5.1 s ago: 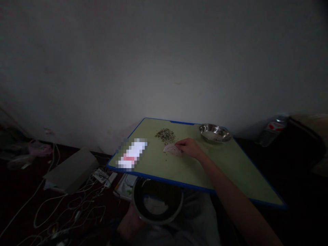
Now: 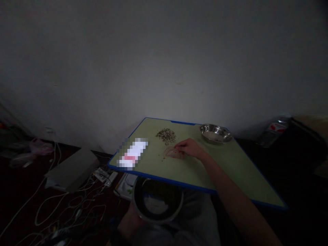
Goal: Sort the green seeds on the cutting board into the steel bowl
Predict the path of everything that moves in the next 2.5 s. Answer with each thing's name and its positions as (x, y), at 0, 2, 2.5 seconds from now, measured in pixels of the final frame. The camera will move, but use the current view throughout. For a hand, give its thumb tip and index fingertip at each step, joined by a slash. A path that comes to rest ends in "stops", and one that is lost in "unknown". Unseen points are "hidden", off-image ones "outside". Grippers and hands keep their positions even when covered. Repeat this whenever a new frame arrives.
left hand: (154, 213)/(150, 195) (151, 211)/(147, 188) (154, 213)/(148, 186)

